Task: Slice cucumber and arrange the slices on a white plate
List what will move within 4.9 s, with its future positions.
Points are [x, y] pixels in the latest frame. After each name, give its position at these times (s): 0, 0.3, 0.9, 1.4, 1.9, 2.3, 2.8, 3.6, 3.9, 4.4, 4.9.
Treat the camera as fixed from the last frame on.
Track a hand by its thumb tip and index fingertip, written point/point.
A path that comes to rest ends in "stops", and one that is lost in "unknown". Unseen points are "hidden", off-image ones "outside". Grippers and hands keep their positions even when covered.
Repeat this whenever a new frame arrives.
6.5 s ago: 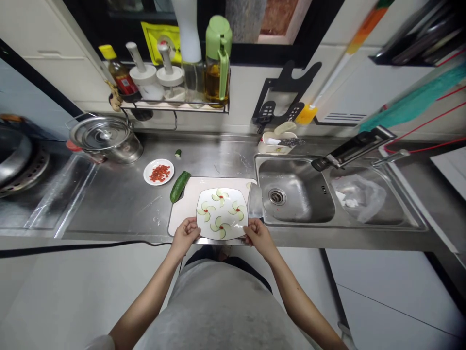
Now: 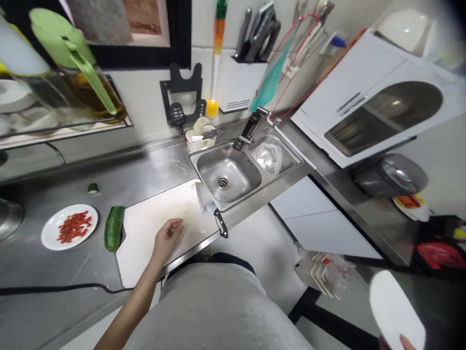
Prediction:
empty white square plate: hidden [313, 236] [193, 177] [168, 173] [166, 172] stops
long green cucumber: [114, 228] [114, 228] [114, 228] [114, 228] [114, 228] [114, 228] [114, 228] [114, 228] [115, 219] [117, 220] [115, 216]
small red chili piece: hidden hidden hidden hidden hidden hidden hidden [183, 172] [183, 172] [187, 169] [191, 166]
left hand: [183, 225]/[182, 221] [180, 227]/[180, 224] [172, 235]/[172, 234] [168, 239]/[169, 238] [163, 236]/[166, 237] [162, 238]/[164, 238] [162, 241]/[163, 240] [132, 220]/[125, 216] [122, 223]/[107, 217] [125, 229]/[114, 222] [123, 224]/[109, 216]

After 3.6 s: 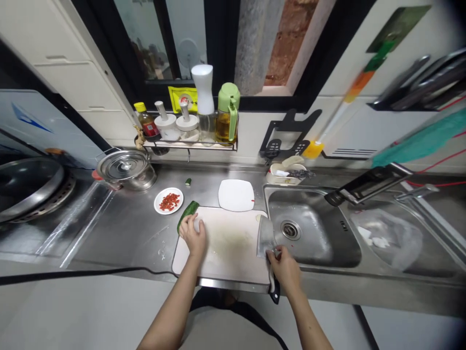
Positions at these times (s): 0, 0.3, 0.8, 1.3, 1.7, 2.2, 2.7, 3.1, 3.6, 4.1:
long green cucumber: [188, 213] [190, 213] [191, 214] [192, 211] [193, 214] [216, 239] [218, 240] [221, 240] [209, 245] [209, 245]
black-handled cleaver: [267, 242] [268, 244] [266, 246] [266, 246] [266, 246] [266, 245] [270, 246] [264, 243] [215, 239] [206, 248]
small red chili piece: [253, 200] [253, 200] [258, 200] [264, 199] hidden hidden hidden hidden hidden hidden
left hand: [200, 221]/[197, 215] [192, 218]/[187, 208] [192, 224]/[188, 215] [192, 219]/[187, 208] [193, 221]/[193, 208] [213, 245]/[219, 231] [217, 246]/[219, 232] [221, 246]/[222, 240] [219, 256]/[223, 256] [218, 258]/[220, 260]
right hand: [271, 250]/[275, 249] [270, 255]/[277, 252] [251, 198]/[258, 200] [260, 200]/[258, 200] [287, 246]/[285, 244] [266, 261]/[277, 266] [276, 262]/[286, 266] [266, 262]/[267, 261] [223, 264]/[226, 262] [225, 275]/[229, 272]

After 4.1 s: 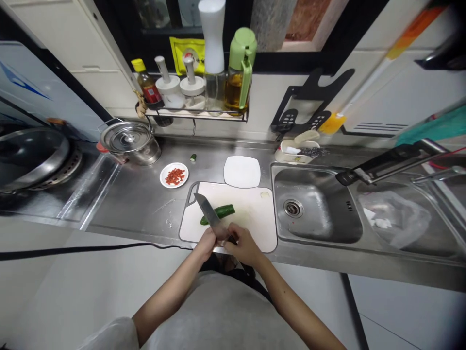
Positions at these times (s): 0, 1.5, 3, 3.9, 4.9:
long green cucumber: [220, 213] [231, 209] [238, 206] [236, 205] [224, 210]
black-handled cleaver: [212, 218] [237, 209] stops
left hand: [223, 229]/[224, 230] [229, 215]/[232, 208] [231, 216]/[233, 210] [230, 214]/[233, 207] [185, 175]/[183, 170]
right hand: [229, 243]/[233, 240] [245, 230]/[243, 225] [244, 234]/[241, 228] [245, 231]/[241, 227] [244, 228]/[242, 223]

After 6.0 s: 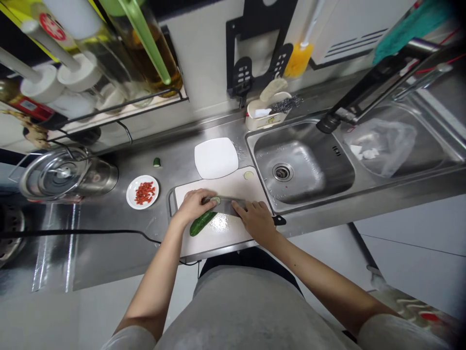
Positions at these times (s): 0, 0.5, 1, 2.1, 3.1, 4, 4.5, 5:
long green cucumber: [202, 222] [202, 222] [202, 222] [216, 221] [215, 217] [219, 216] [219, 214] [214, 214]
thin round cucumber slice: [216, 200] [202, 193] [193, 194] stops
left hand: [216, 202]/[218, 195] [198, 193]/[199, 192] [189, 194]/[190, 191] [218, 220]/[220, 209] stops
right hand: [242, 213]/[233, 202] [247, 216]/[240, 206] [254, 218]/[249, 207] [245, 224]/[245, 219] [241, 232]/[239, 228] [241, 230]/[236, 228] [238, 227]/[235, 225] [237, 226]/[234, 222]

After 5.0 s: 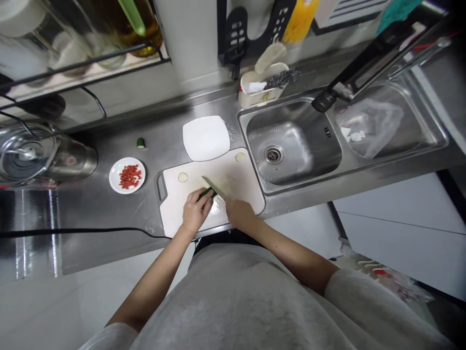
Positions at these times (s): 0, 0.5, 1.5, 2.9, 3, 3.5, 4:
long green cucumber: [205, 194] [206, 198] [170, 243] [170, 243] [170, 243] [193, 213] [213, 199]
black-handled cleaver: [216, 189] [213, 187] [237, 196] [230, 190] [234, 181] [222, 188] [217, 190]
thin round cucumber slice: hidden hidden [222, 193] [185, 179] [188, 176] stops
left hand: [210, 199]/[213, 191] [210, 200]/[213, 191] [222, 193]/[221, 188] [186, 177]/[188, 177] [196, 182]/[197, 180] [208, 198]/[212, 191] [210, 199]/[213, 193]
right hand: [229, 206]/[226, 202] [227, 205]/[225, 202] [246, 202]/[242, 189] [251, 200]/[248, 192] [248, 198]/[247, 193] [236, 204]/[235, 199] [233, 213]/[230, 210]

